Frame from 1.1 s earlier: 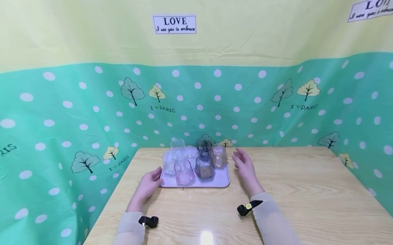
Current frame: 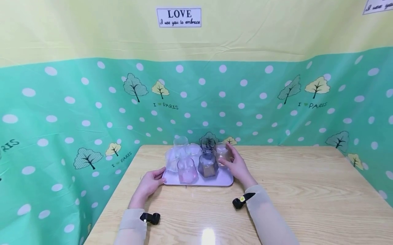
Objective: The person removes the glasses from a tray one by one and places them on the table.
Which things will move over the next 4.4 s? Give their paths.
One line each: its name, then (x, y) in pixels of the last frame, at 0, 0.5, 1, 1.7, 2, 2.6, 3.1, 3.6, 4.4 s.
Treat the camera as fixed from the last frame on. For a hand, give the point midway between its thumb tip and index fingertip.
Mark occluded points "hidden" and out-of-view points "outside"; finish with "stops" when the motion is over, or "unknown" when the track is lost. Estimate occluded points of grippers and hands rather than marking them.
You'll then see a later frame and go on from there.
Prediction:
amber faceted glass: (223, 154) (224, 154) (223, 154) (223, 154) (224, 155) (235, 149) (245, 148) stops
right hand: (222, 152) (222, 152) (222, 152) (222, 153) (223, 153) (237, 147) (248, 146) stops

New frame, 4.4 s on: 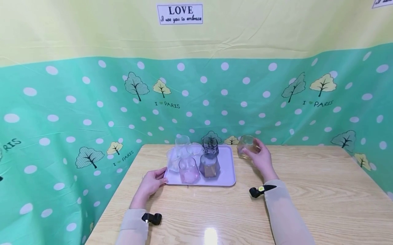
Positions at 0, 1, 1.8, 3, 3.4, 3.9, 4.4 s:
right hand: (249, 144) (250, 143) (248, 141) (221, 155) (211, 161) (208, 162) (208, 163)

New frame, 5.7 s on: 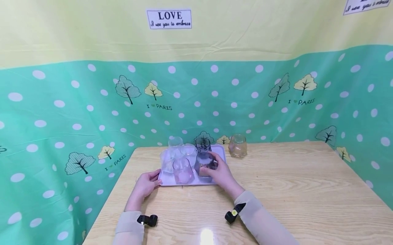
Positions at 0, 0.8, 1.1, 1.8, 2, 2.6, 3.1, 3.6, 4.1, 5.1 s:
smoky gray faceted glass: (204, 164) (235, 160) (249, 160) (268, 155) (269, 153) (264, 148) stops
right hand: (204, 160) (238, 157) (252, 156) (274, 149) (275, 147) (268, 142) (265, 142) stops

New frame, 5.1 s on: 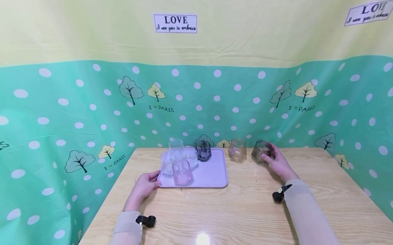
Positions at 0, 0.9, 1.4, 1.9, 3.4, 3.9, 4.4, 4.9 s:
right hand: (265, 149) (263, 149) (265, 149) (271, 148) (230, 156) (196, 162) (183, 165) (179, 167)

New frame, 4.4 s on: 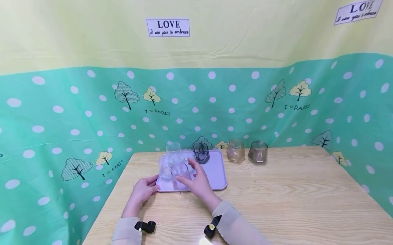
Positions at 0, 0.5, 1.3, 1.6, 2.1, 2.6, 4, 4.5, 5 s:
pink faceted glass: (181, 176) (181, 176) (180, 176) (181, 176) (181, 176) (182, 176) (197, 171) (218, 172) (248, 170)
right hand: (180, 168) (177, 170) (177, 172) (178, 173) (179, 173) (179, 173) (197, 167) (219, 167) (251, 166)

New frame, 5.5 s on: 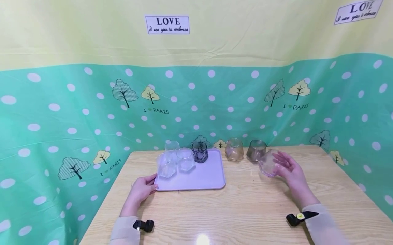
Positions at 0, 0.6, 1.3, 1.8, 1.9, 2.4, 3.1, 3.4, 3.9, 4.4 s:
pink faceted glass: (270, 163) (281, 160) (282, 154) stops
right hand: (276, 159) (288, 155) (288, 149) stops

